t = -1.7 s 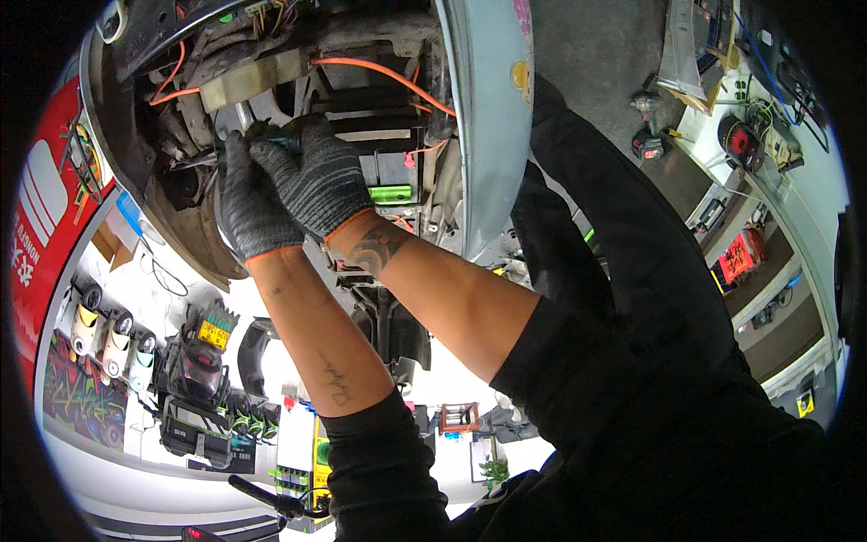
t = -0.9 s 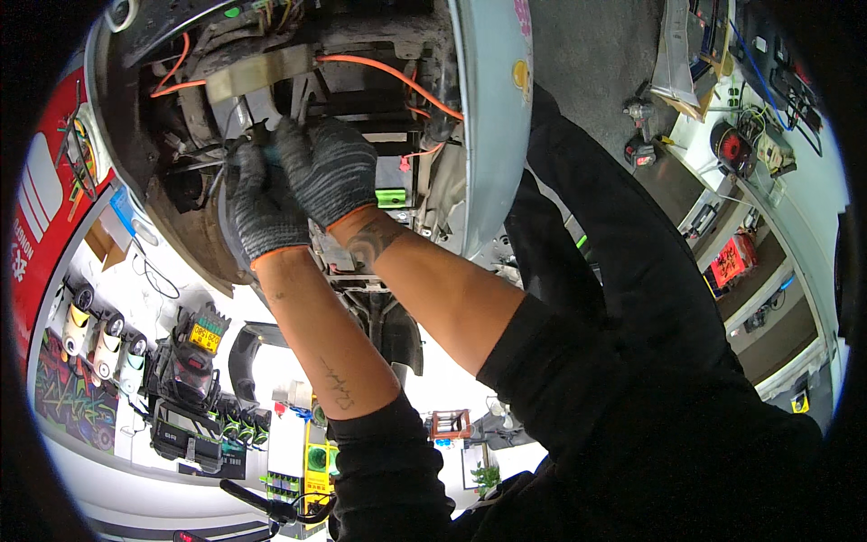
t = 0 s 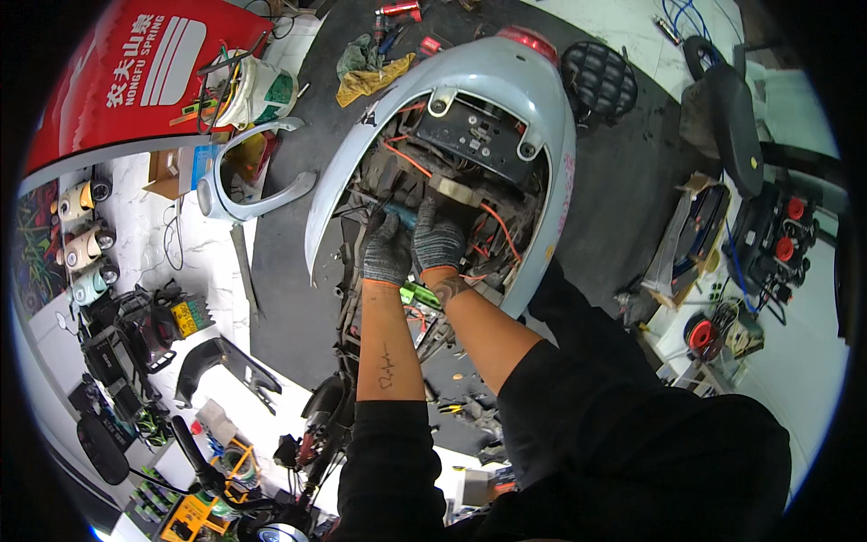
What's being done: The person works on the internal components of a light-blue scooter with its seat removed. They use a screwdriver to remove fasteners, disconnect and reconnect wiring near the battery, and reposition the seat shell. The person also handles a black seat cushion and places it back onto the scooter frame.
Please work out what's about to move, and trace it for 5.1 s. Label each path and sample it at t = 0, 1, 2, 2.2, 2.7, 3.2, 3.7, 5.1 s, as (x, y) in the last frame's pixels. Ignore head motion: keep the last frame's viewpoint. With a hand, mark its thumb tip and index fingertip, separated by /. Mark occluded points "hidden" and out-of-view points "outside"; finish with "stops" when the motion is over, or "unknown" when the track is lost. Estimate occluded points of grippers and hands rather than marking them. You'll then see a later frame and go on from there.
teal-handled screwdriver: (389, 209) (384, 216) (670, 187) (657, 129) outside (339, 151) (354, 151) (328, 148)
light-blue scooter rear shell: (522, 88) (522, 88) (522, 88) (522, 88) (515, 76) (371, 105) (380, 124) (597, 78)
left hand: (392, 214)/(391, 198) (397, 233)/(388, 223) (508, 416)/(506, 409) (549, 404)/(545, 404) (440, 332)/(439, 325) (356, 188)/(361, 187) (380, 248)/(384, 249) (524, 267)/(513, 249)
right hand: (424, 207)/(426, 221) (405, 211)/(394, 222) (669, 195)/(672, 190) (729, 166)/(716, 150) outside (366, 156)/(337, 139) (381, 149)/(355, 151) (345, 142)/(351, 132)

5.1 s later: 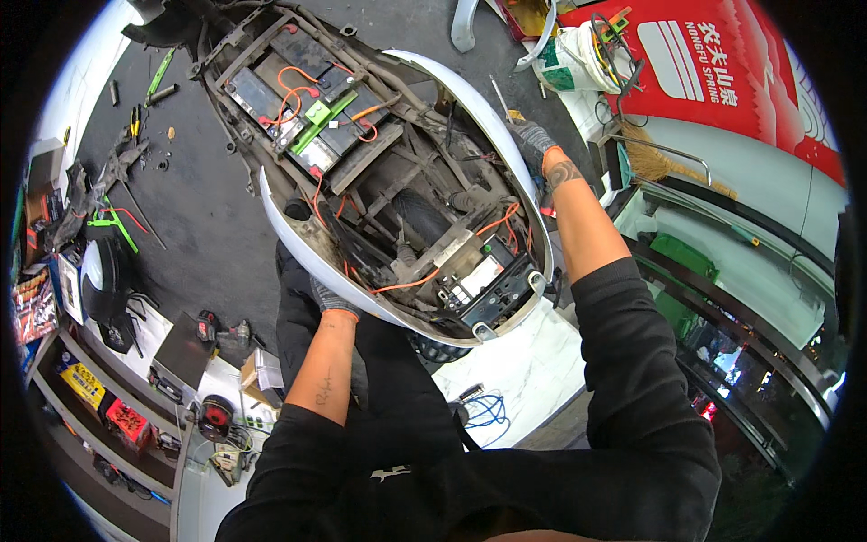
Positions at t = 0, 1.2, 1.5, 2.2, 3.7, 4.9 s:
teal-handled screwdriver: (505, 106) (489, 114) (525, 144) (604, 226) (516, 294) hidden
light-blue scooter rear shell: (461, 340) (454, 343) (444, 344) (424, 359) (463, 239) (447, 267)
left hand: (317, 254)/(332, 241) (309, 225)/(271, 198) (292, 233)/(267, 202) (275, 238)/(248, 205) (508, 287)/(522, 226) (124, 309)/(119, 285)
right hand: (503, 125)/(503, 130) (476, 123)/(491, 100) (488, 120)/(495, 101) (575, 235)/(584, 223) (517, 291)/(502, 295) (457, 372)/(453, 378)

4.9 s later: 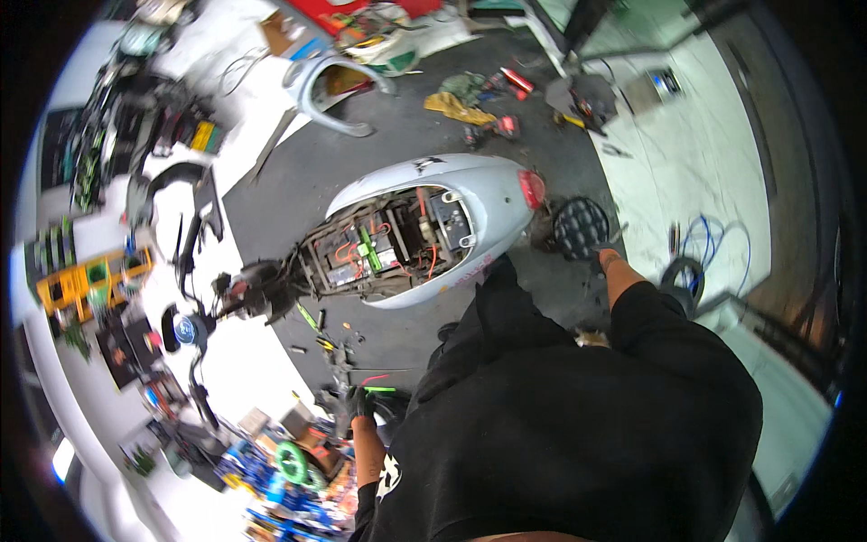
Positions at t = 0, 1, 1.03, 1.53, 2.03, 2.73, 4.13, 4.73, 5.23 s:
teal-handled screwdriver: hidden (466, 275) (457, 276) (465, 286) (472, 295) (410, 319) (417, 311) stops
left hand: (363, 387)/(359, 383) (445, 450)/(450, 447) (445, 448)/(450, 445) (397, 430)/(403, 429) (329, 406)/(329, 400) (356, 312)/(349, 295) (366, 287)/(354, 269) stops
right hand: (587, 251)/(599, 256) (477, 297)/(487, 281) (467, 297)/(478, 283) (399, 312)/(410, 303) (471, 318)/(475, 313) (413, 323)/(419, 319) (405, 275)/(410, 264) (411, 269)/(411, 263) (413, 274)/(413, 267)

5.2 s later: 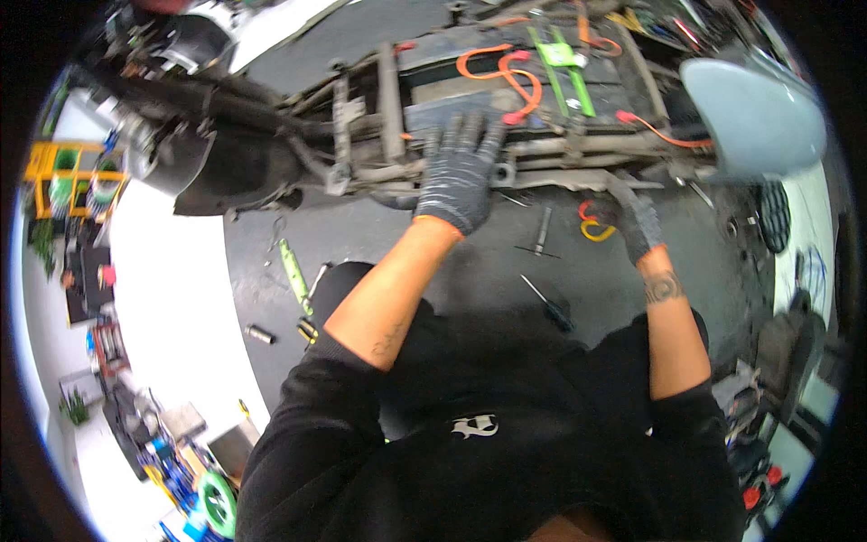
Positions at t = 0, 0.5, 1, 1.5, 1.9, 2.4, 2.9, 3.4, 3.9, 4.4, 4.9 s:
left hand: (489, 180)/(499, 120) (492, 182)/(503, 120) (498, 180)/(504, 122) (490, 193)/(491, 130) (324, 231)/(324, 214) (202, 136)/(201, 139) (208, 81)/(207, 91) (219, 69)/(212, 92) (226, 63)/(215, 85) (222, 59)/(215, 80) (217, 57)/(207, 79)
right hand: (606, 192)/(600, 183) (613, 179)/(604, 177) (613, 170)/(610, 164) (594, 164)/(613, 160) (589, 159)/(610, 155) (598, 154)/(617, 157) (626, 169)/(634, 170) (565, 237)/(577, 231) (427, 198)/(423, 202) (439, 201)/(442, 207) (399, 201)/(400, 205)

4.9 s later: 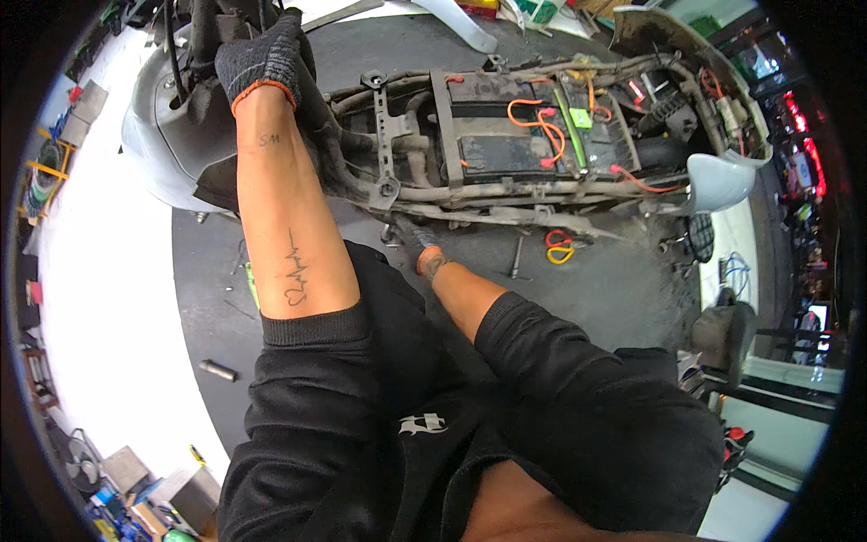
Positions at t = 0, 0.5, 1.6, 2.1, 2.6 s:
black quilted rolling stool: (389, 228) (356, 238) (367, 247) (366, 248) (372, 240)
left hand: (302, 12)/(255, 36) (268, 42)/(249, 61) (244, 30)/(241, 57) (257, 40)/(234, 69) (275, 48)/(256, 67)
right hand: (393, 225)/(387, 229) (386, 278)/(382, 274) (384, 305)/(386, 297) (405, 269)/(405, 269) (407, 270)/(412, 270)

